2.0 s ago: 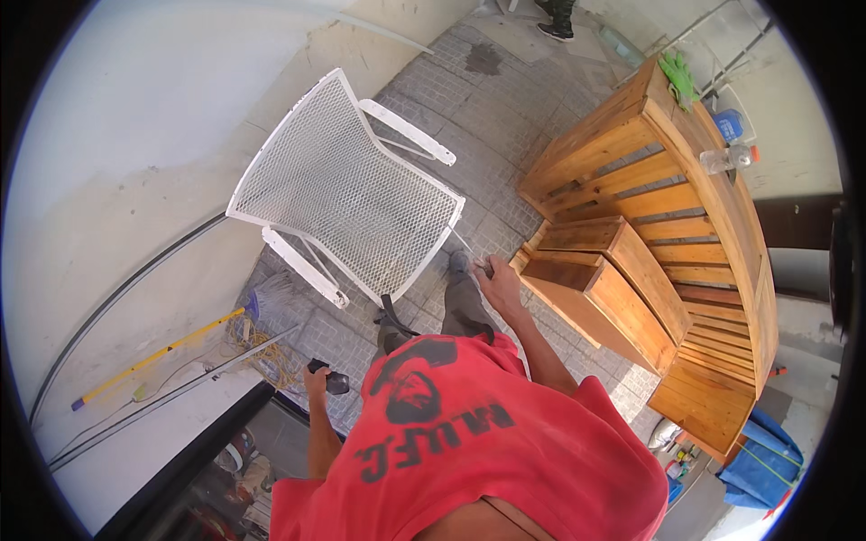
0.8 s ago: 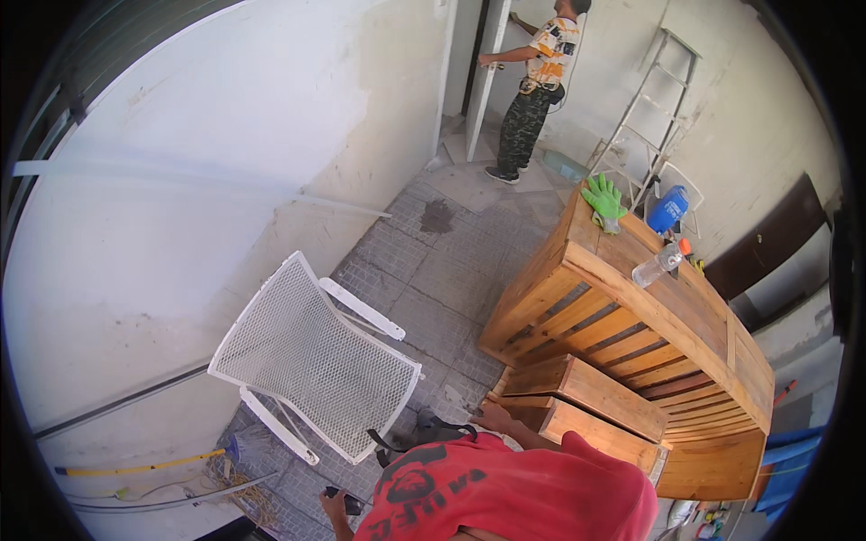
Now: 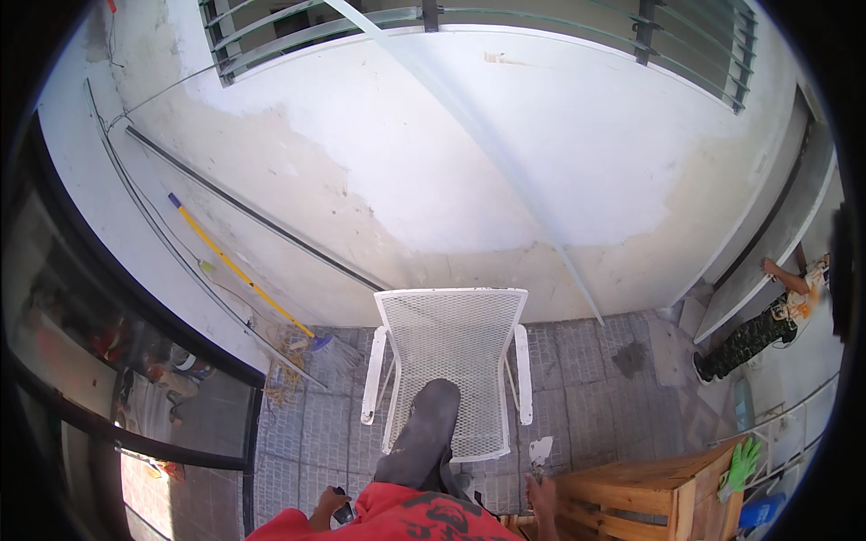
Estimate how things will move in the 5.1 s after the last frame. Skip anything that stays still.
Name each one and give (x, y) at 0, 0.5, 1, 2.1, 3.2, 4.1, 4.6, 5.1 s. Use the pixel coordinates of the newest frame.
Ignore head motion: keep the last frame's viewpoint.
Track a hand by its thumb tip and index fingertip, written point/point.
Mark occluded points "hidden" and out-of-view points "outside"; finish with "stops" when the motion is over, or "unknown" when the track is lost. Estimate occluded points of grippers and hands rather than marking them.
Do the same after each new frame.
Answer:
paint-stained metal putty knife: (540, 463) (616, 215) (569, 371) (484, 62) (458, 38) (452, 38) (458, 35) (440, 35)
dark grey cloth rag: (342, 511) (320, 429) (377, 354) hidden hidden (318, 67) stops
left hand: (352, 500)/(334, 491) (330, 425)/(318, 411) (375, 334)/(369, 338) (308, 59)/(317, 41) (313, 51)/(322, 42) (312, 62)/(324, 52) stops
right hand: (527, 478)/(530, 486) (598, 234)/(600, 247) (562, 360)/(563, 375) (486, 66)/(494, 78) (466, 38)/(484, 55) (463, 36)/(482, 46) (461, 36)/(482, 46) (441, 34)/(461, 43)

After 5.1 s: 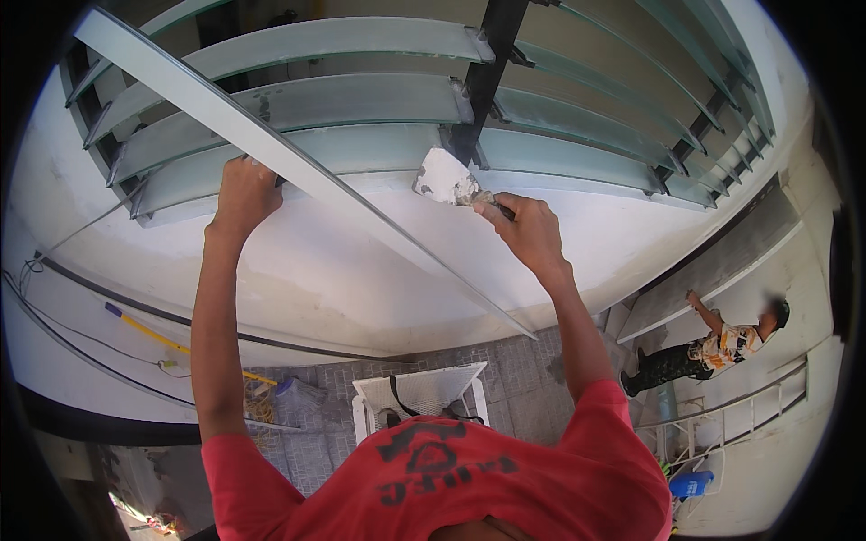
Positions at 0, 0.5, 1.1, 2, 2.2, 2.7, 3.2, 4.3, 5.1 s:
paint-stained metal putty knife: (464, 191) (426, 182) (405, 183) (524, 325) (517, 314) (459, 351) (426, 362) (231, 353) (177, 236)
dark grey cloth rag: (280, 181) (273, 183) (273, 181) hidden hidden (336, 382) (403, 366) (426, 356) (434, 363)
left hand: (263, 174)/(275, 156) (263, 175)/(275, 158) (263, 176)/(274, 156) (264, 176)/(277, 155) (250, 187)/(258, 167) (303, 345)/(318, 348) (402, 359)/(404, 348) (242, 355)/(252, 357) (195, 244)/(163, 231)
right hand: (471, 204)/(487, 205) (438, 199)/(456, 202) (427, 202)/(444, 200) (508, 341)/(512, 352) (503, 333)/(508, 343) (443, 372)/(456, 382) (416, 383)/(416, 373) (424, 374)/(422, 364) (442, 377)/(430, 372)

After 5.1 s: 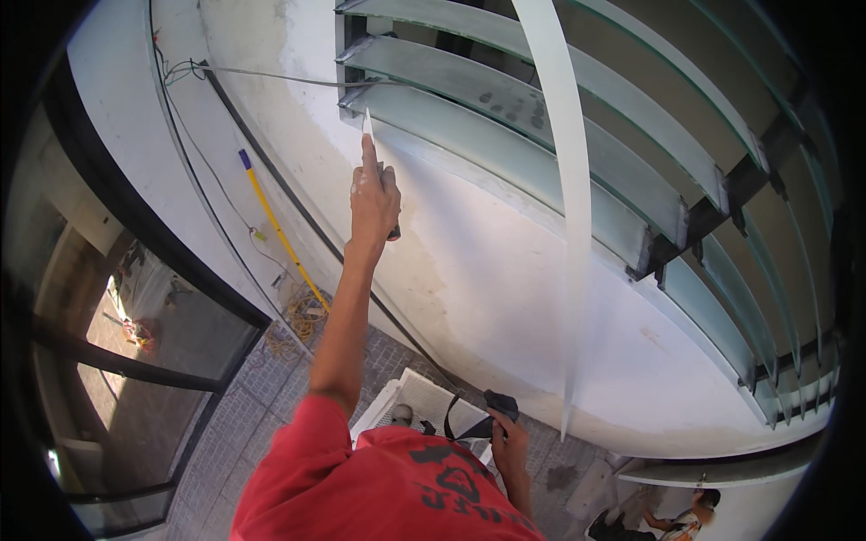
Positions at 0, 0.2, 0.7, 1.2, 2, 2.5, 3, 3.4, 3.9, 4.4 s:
paint-stained metal putty knife: (372, 151) (369, 145) (366, 148) (368, 153) (410, 163) (470, 196) (450, 218) (444, 249) (464, 178) (522, 207)
dark grey cloth rag: (499, 408) (495, 405) (489, 401) (488, 403) (485, 401) (481, 399) (500, 403) (492, 369) (541, 409) (567, 436)
left hand: (384, 170)/(362, 137) (386, 165)/(363, 133) (378, 162)/(361, 139) (374, 168)/(359, 141) (419, 189)/(400, 157) (471, 232)/(462, 191) (465, 233)/(444, 201) (449, 258)/(451, 258) (470, 178)/(457, 177) (509, 213)/(503, 200)
right hand: (496, 424)/(491, 412) (492, 421)/(488, 409) (485, 417)/(480, 405) (484, 417)/(478, 408) (483, 417)/(477, 406) (477, 414)/(471, 404) (490, 416)/(489, 408) (487, 390)/(486, 375) (533, 425)/(534, 410) (560, 450)/(571, 431)

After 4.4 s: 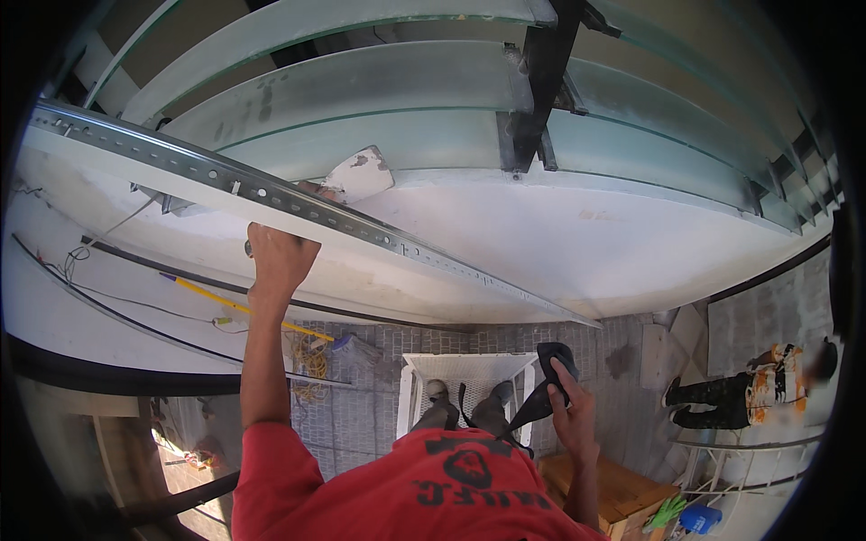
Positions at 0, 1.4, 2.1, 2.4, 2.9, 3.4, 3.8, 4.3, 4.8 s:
paint-stained metal putty knife: (338, 187) (440, 355) (443, 352) (456, 355) (483, 356) (469, 355) (467, 362) (487, 364) (520, 363)
dark grey cloth rag: (553, 368) (455, 397) (285, 305) (222, 229) (215, 184) (210, 196) (319, 168) (382, 147) (404, 159)
left hand: (327, 205)/(316, 195) (437, 373)/(438, 361) (261, 310)/(275, 301) (194, 243)/(199, 223) (194, 211)/(192, 182) (193, 211)/(192, 185) (298, 172)/(298, 148) (382, 147)/(377, 134) (410, 144)/(395, 132)
right hand: (553, 387)/(556, 361) (459, 403)/(456, 388) (467, 396)/(461, 386) (477, 401)/(472, 390) (497, 404)/(495, 397) (488, 402)/(485, 396) (485, 406)/(486, 401) (497, 409)/(495, 404) (526, 409)/(525, 402)

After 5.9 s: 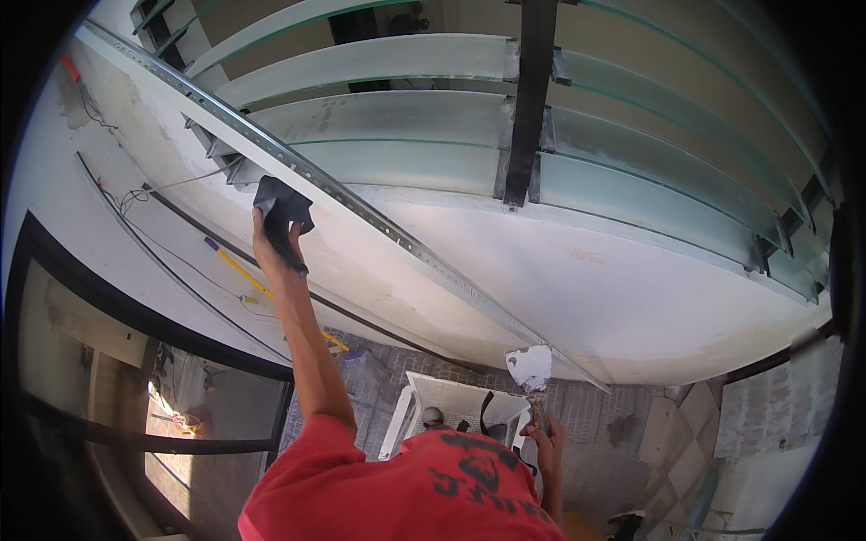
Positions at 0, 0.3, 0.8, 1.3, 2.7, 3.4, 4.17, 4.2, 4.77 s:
paint-stained metal putty knife: (533, 384) (518, 381) (508, 386) (508, 375) (507, 376) (515, 378) (497, 385) stops
dark grey cloth rag: (283, 216) (287, 179) (251, 174) (250, 176) (264, 190) (264, 187) (275, 184) (279, 183) (275, 191)
left hand: (259, 208)/(272, 192) (306, 178)/(302, 161) (273, 165)/(266, 155) (275, 163)/(269, 154) (273, 161)/(268, 150) (278, 161)/(274, 151) (293, 168)/(290, 157) (292, 165)/(290, 155) (282, 162)/(281, 153)
right hand: (531, 429)/(530, 425) (521, 427)/(520, 422) (504, 430)/(503, 426) (507, 423)/(508, 420) (505, 422)/(508, 421) (512, 420)/(511, 421) (512, 417)/(504, 425) stops

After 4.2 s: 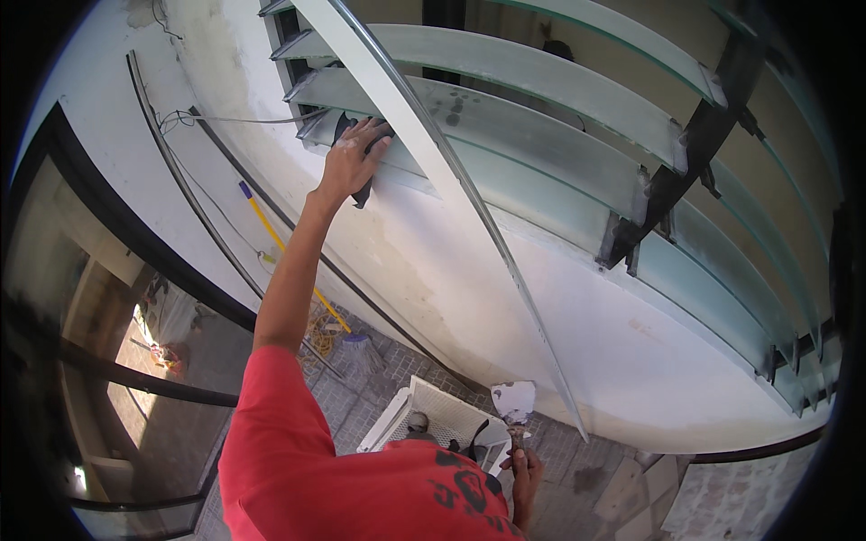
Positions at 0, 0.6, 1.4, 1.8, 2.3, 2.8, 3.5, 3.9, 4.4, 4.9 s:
paint-stained metal putty knife: (516, 417) (514, 412) (513, 419) (516, 421) (515, 422) (513, 415) (510, 412) (492, 402) (466, 394) (482, 410)
dark grey cloth rag: (356, 153) (347, 159) (476, 177) (535, 211) (547, 212) (560, 219) (527, 200) (346, 159) (315, 188) (409, 185)
left hand: (378, 139)/(376, 126) (366, 131)/(364, 120) (508, 173)/(502, 158) (570, 212)/(579, 198) (578, 210)/(576, 192) (580, 233)/(589, 224) (529, 228)/(546, 210) (364, 160)/(367, 141) (292, 170)/(317, 153) (414, 163)/(421, 147)
right hand: (522, 451)/(509, 455) (519, 447)/(508, 454) (515, 455)/(503, 459) (518, 457)/(508, 462) (517, 458)/(505, 465) (512, 453)/(502, 456) (507, 447)/(496, 448) (496, 438)/(484, 442) (477, 431)/(472, 435) (486, 448)/(476, 452)

